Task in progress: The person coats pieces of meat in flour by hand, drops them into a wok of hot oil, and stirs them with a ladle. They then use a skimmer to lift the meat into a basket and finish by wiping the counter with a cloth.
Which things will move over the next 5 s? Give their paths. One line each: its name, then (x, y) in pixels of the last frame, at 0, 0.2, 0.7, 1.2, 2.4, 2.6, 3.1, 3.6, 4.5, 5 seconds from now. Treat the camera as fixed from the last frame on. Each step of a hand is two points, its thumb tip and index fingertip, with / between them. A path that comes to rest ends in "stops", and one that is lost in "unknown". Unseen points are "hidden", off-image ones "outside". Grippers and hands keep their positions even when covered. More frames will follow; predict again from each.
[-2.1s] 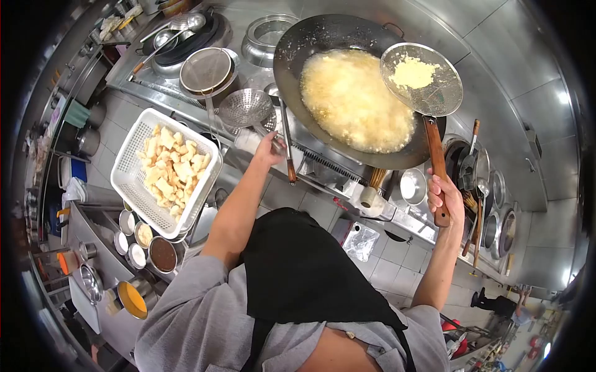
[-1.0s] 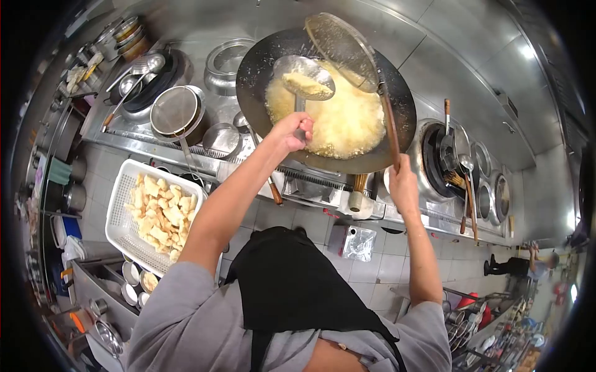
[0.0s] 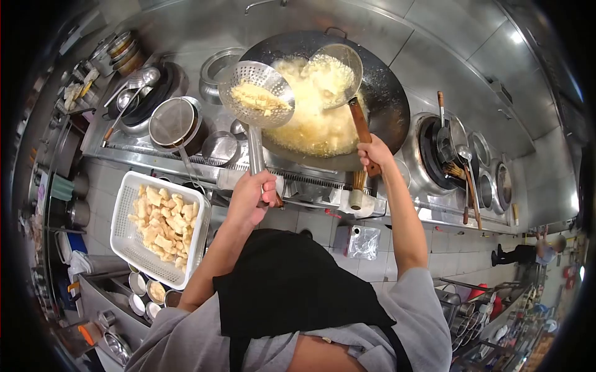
wire mesh skimmer with wooden handle: (337, 77) (346, 73) (349, 60) (380, 80) (351, 51) (312, 56) (391, 65) (339, 80) (353, 64) (349, 51)
perforated steel skimmer: (257, 96) (252, 90) (275, 79) (274, 75) (278, 80) (297, 80) (274, 78) (270, 76) (280, 76) (303, 83)
left hand: (273, 175)/(266, 176) (265, 161)/(258, 163) (284, 121)/(279, 124) (274, 124)/(263, 124) (284, 118)/(275, 119) (301, 111)/(291, 112) (271, 127)/(260, 129) (278, 155)/(271, 156) (291, 126)/(287, 129) (302, 120)/(292, 122)
right hand: (358, 145)/(362, 143) (374, 151)/(379, 145) (382, 159)/(388, 154) (397, 140)/(401, 138) (376, 159)/(383, 152) (361, 164)/(368, 154) (414, 154)/(419, 150) (351, 136)/(355, 137) (378, 155)/(381, 147) (383, 163)/(389, 159)

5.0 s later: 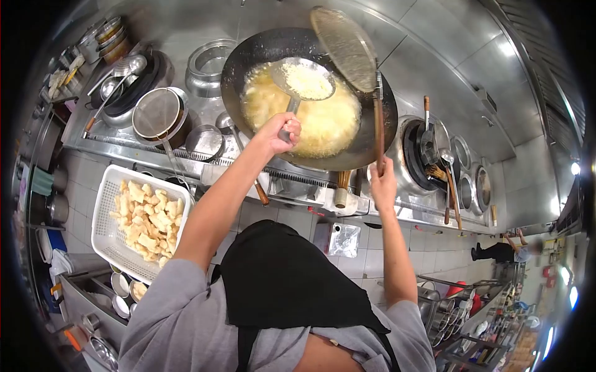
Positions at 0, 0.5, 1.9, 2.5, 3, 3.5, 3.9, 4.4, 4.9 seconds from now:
wire mesh skimmer with wooden handle: (348, 52) (369, 79) (315, 52) (387, 72) (323, 85) (334, 69) (340, 42) (355, 49) (362, 91)
perforated steel skimmer: (302, 81) (280, 45) (285, 73) (277, 55) (289, 42) (273, 66) (276, 72) (278, 74) (263, 52)
left hand: (297, 118)/(287, 120) (265, 101)/(254, 103) (284, 114)/(276, 116) (258, 113)/(256, 114) (265, 100)/(257, 101) (259, 123)/(256, 123) (271, 114)/(263, 116) (259, 125)/(258, 125) (241, 107)/(242, 106)
right hand: (374, 164)/(379, 160) (384, 142)/(388, 142) (356, 158)/(362, 149) (401, 148)/(407, 143) (337, 130)/(343, 133) (361, 139)/(364, 129) (370, 143)/(375, 135) (377, 154)/(385, 148) (370, 150)/(374, 147)

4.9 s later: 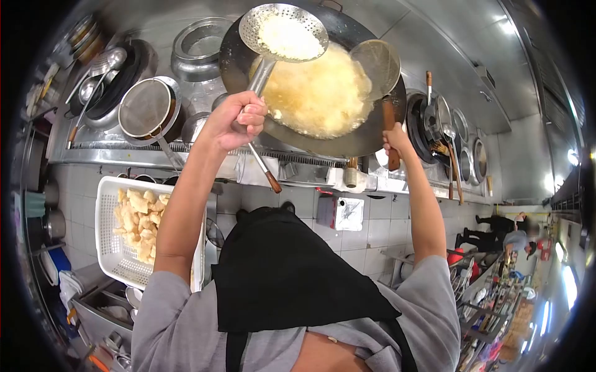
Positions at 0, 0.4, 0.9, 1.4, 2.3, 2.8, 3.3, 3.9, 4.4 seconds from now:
wire mesh skimmer with wooden handle: (375, 72) (328, 61) (355, 50) (365, 30) (332, 38) (363, 30) (351, 25) (363, 61) (334, 55)
perforated steel skimmer: (283, 34) (282, 26) (269, 37) (297, 49) (273, 69) (290, 52) (310, 52) (299, 10) (284, 23)
left hand: (260, 100)/(261, 98) (255, 100)/(257, 96) (253, 107)/(252, 105) (286, 96)/(276, 98) (287, 147)/(284, 151) (296, 109)/(292, 113) (303, 101)/(293, 103) (277, 79)/(273, 79) (260, 96)/(259, 94)
right hand: (384, 132)/(388, 130) (345, 116)/(349, 113) (373, 128)/(378, 120) (391, 132)/(398, 126) (358, 107)/(363, 102) (379, 126)/(384, 120) (387, 136)/(395, 128) (370, 118)/(375, 117) (352, 117)/(353, 114)

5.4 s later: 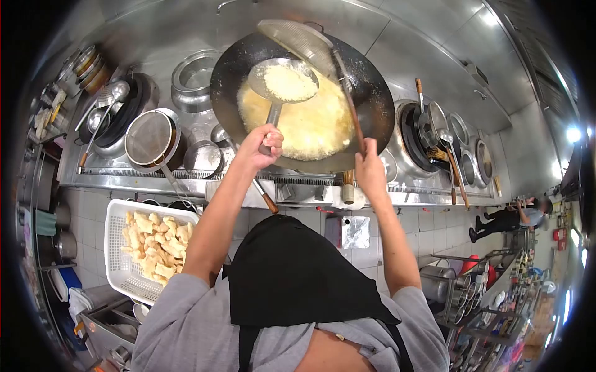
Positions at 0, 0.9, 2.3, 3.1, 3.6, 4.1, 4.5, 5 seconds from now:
wire mesh skimmer with wooden handle: (303, 46) (360, 79) (333, 95) (350, 67) (315, 79) (291, 69) (323, 62) (286, 57)
perforated steel skimmer: (283, 82) (267, 74) (306, 75) (261, 63) (252, 49) (229, 63) (236, 76) (280, 80)
left hand: (277, 131)/(268, 134) (251, 140)/(250, 138) (260, 120)/(254, 124) (249, 130)/(246, 129) (242, 125)/(246, 119) (228, 138)/(227, 136) (239, 138)/(236, 137) (262, 127)/(251, 135)
right hand: (362, 154)/(367, 143) (374, 142)/(380, 139) (318, 144)/(314, 146) (379, 140)/(382, 136) (340, 131)/(342, 127) (334, 142)/(338, 135) (356, 141)/(362, 135) (346, 156)/(347, 140)

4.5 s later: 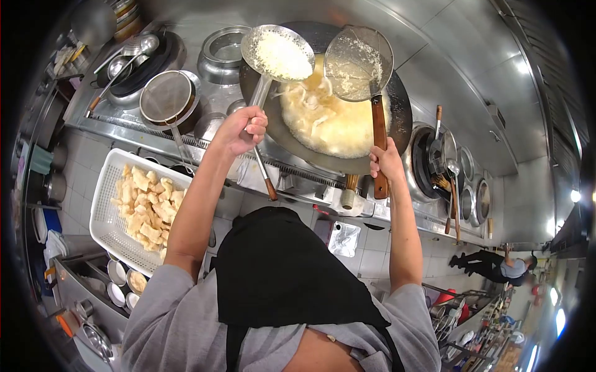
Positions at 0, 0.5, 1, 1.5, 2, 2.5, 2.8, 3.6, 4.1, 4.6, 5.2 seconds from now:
wire mesh skimmer with wooden handle: (359, 65) (326, 50) (408, 77) (377, 79) (364, 79) (328, 79) (341, 68) (377, 86) (333, 64) (361, 70) (363, 52)
perforated steel skimmer: (277, 55) (315, 70) (331, 71) (315, 54) (297, 33) (290, 37) (280, 40) (277, 42) (262, 43) (272, 56) (321, 76)
left hand: (263, 115)/(261, 113) (285, 111)/(274, 116) (286, 112)/(286, 113) (264, 110)/(276, 112) (266, 100)/(266, 97) (257, 105)/(263, 100) (255, 106)/(259, 102) (251, 109)/(255, 104) (242, 113)/(244, 110) (260, 121)/(258, 119) (314, 133)/(307, 135)
right hand: (372, 148)/(379, 143) (359, 160)/(363, 145) (404, 153)/(409, 148) (388, 130)/(389, 129) (380, 131)/(384, 127) (347, 138)/(349, 135) (365, 144)/(371, 137) (381, 139)/(386, 136) (352, 133)/(357, 129) (377, 146)/(383, 141) (386, 158)/(393, 149)

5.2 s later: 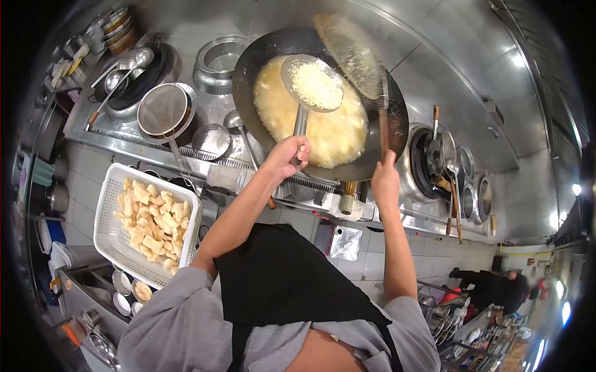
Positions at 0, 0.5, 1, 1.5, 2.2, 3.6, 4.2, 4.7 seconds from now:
wire mesh skimmer with wooden handle: (353, 58) (401, 66) (377, 102) (315, 94) (357, 80) (389, 90) (312, 89) (338, 69)
perforated steel skimmer: (311, 85) (314, 75) (311, 57) (287, 49) (267, 63) (297, 49) (287, 50) (259, 60)
left hand: (307, 143)/(300, 145) (288, 139)/(290, 141) (281, 117)/(288, 115) (255, 119)/(261, 116) (251, 126)/(254, 123) (271, 103)/(275, 101) (250, 117)/(257, 114) (241, 125)/(245, 121)
right hand: (380, 164)/(387, 154) (410, 161)/(415, 156) (380, 155)/(386, 151) (332, 139)/(333, 137) (371, 154)/(378, 147) (398, 150)/(404, 145) (332, 142)/(334, 139) (367, 149)/(372, 141)

